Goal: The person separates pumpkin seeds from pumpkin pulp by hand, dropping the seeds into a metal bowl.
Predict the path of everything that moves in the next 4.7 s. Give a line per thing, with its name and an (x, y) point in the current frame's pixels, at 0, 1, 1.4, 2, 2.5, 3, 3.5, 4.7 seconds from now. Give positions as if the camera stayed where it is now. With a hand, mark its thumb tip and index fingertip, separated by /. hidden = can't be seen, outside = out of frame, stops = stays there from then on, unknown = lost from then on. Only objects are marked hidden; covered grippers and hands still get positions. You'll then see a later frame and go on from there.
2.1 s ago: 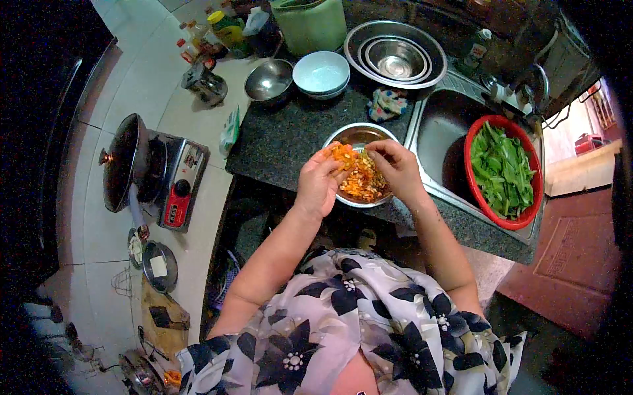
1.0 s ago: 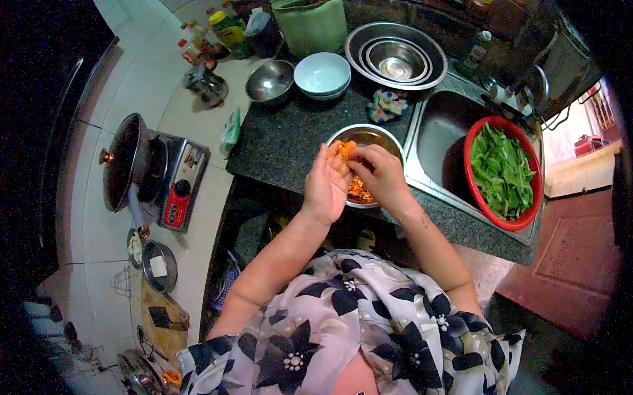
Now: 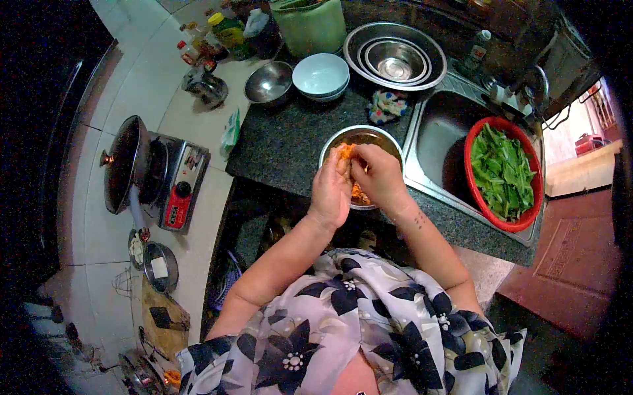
clump of orange pumpkin pulp: (345, 152) (346, 152) (341, 155) (335, 160) (327, 163) (325, 165) (345, 161) (348, 164)
left hand: (329, 151)/(349, 145) (328, 146)/(339, 140) (342, 162)/(336, 144) (329, 156)/(334, 149) (316, 161)/(323, 153) (312, 156)/(321, 154) (350, 158)/(351, 158) (352, 163)/(354, 157)
right hand: (354, 164)/(355, 152) (358, 160)/(358, 151) (356, 161)/(356, 152) (363, 154)/(359, 146) (375, 151)/(369, 140) (374, 168)/(373, 163) (376, 157)/(370, 147) (364, 164)/(362, 154)

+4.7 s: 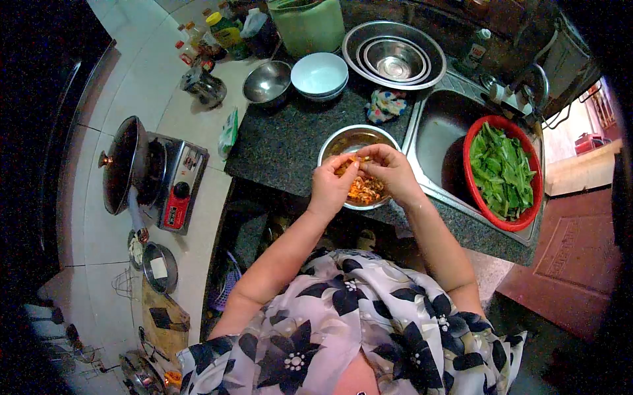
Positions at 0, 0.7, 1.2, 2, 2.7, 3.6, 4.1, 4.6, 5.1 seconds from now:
clump of orange pumpkin pulp: (346, 165) (348, 159) (347, 163) (341, 161) (336, 163) (350, 167) (343, 164) (339, 166) (334, 171)
left hand: (351, 164)/(353, 158) (346, 162)/(349, 155) (351, 167)/(350, 159) (336, 155)/(338, 151) (324, 151)/(333, 149) (357, 168)/(355, 163) (336, 157)/(340, 154) (337, 157)/(333, 158) (331, 161)/(331, 158)
right hand: (362, 165)/(360, 155) (359, 164)/(357, 152) (357, 165)/(357, 157) (366, 165)/(364, 156) (369, 157)/(361, 143) (367, 166)/(363, 146) (371, 167)/(361, 144) (363, 157)/(357, 145) (373, 148)/(364, 139)

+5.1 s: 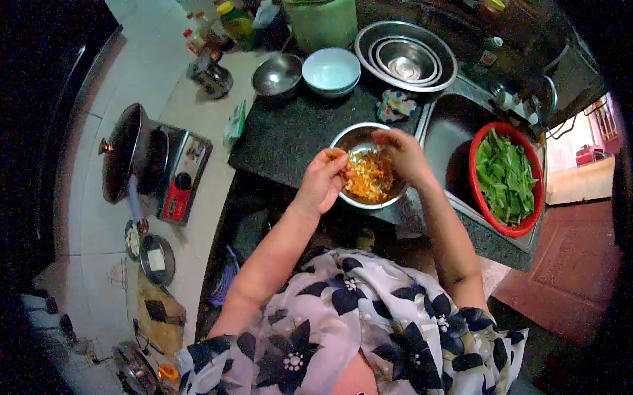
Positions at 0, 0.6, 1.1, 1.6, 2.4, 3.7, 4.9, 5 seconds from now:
clump of orange pumpkin pulp: (345, 168) (345, 171) (356, 161) (357, 163) (353, 161) (360, 159) (357, 167) (353, 167)
left hand: (342, 157)/(342, 155) (343, 159)/(342, 156) (358, 161)/(360, 155) (362, 165)/(361, 158) (339, 150)/(349, 150) (349, 158)/(351, 153) (350, 165)/(349, 157) (345, 164)/(346, 155)
right hand: (384, 146)/(376, 138) (385, 162)/(381, 157) (378, 159)/(371, 152) (371, 163)/(367, 158) (371, 159)/(365, 152) stops

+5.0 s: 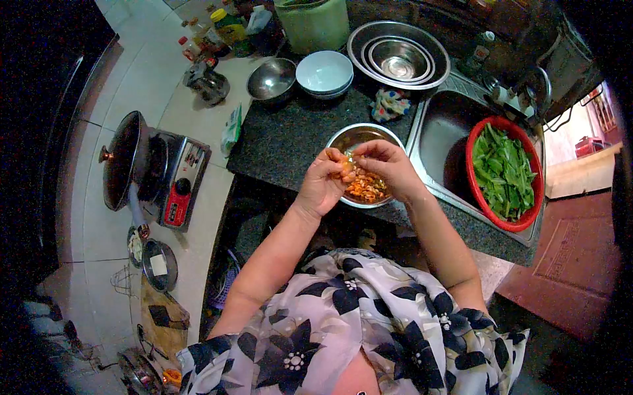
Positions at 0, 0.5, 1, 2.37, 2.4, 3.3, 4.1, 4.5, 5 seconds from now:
clump of orange pumpkin pulp: (347, 167) (339, 167) (330, 170) (349, 164) (348, 164) (352, 154) (360, 154) (353, 147) (353, 158)
left hand: (339, 165)/(340, 156) (329, 165)/(336, 154) (323, 155)/(329, 156) (356, 167)/(353, 162) (356, 166)/(353, 162) (356, 157)/(356, 153) (368, 164)/(363, 150) (353, 155)/(355, 142) (352, 162)/(357, 151)
right hand: (361, 161)/(357, 153) (375, 150)/(367, 140) (371, 173)/(369, 165) (373, 162)/(362, 150) (374, 162)/(362, 149) (379, 170)/(369, 133) (398, 133)/(364, 134) (373, 149)/(361, 138) (365, 157)/(362, 150)

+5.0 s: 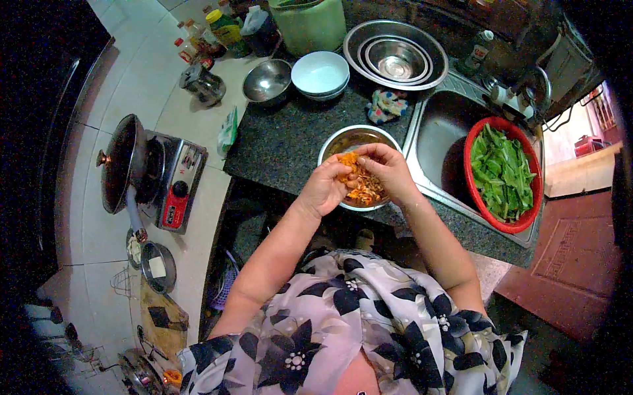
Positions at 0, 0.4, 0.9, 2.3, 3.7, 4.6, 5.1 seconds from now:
clump of orange pumpkin pulp: (348, 161) (343, 165) (338, 160) (334, 165) (339, 167) (344, 167) (350, 168)
left hand: (346, 166)/(352, 155) (337, 158)/(344, 153) (340, 165)/(347, 154) (332, 173)/(337, 148) (350, 174)/(341, 152) (337, 161)/(341, 148) (336, 160)/(347, 149)
right hand: (360, 161)/(357, 153) (356, 162)/(352, 154) (349, 168)/(349, 157) (382, 144)/(360, 136) (359, 166)/(355, 162) (355, 170)/(357, 158) (360, 162)/(362, 153)

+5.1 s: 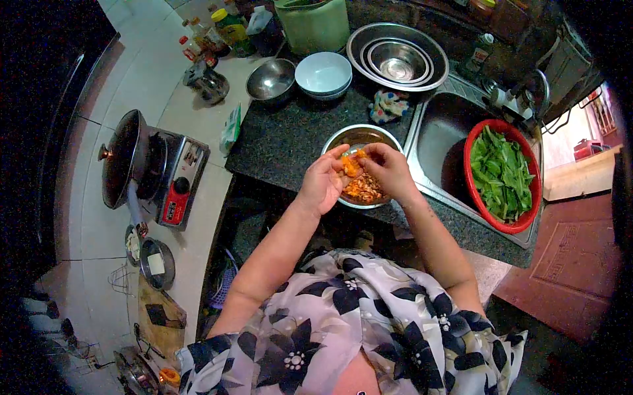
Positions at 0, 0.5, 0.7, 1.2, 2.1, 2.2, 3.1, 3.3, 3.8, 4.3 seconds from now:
left hand: (339, 157)/(350, 147) (349, 165)/(356, 156) (345, 160)/(356, 158) (352, 162)/(361, 160) (353, 163)/(356, 158) (353, 162)/(356, 157) (348, 160)/(351, 158) (351, 160)/(352, 159) (356, 164)/(354, 157) (348, 157)/(351, 155)
right hand: (363, 160)/(364, 151) (368, 159)/(368, 151) (370, 160)/(369, 153) (376, 159)/(373, 151) (378, 152)/(367, 148) (377, 153)/(368, 151) (357, 166)/(356, 157) (359, 165)/(359, 158) (361, 160)/(358, 158) (364, 160)/(356, 163)

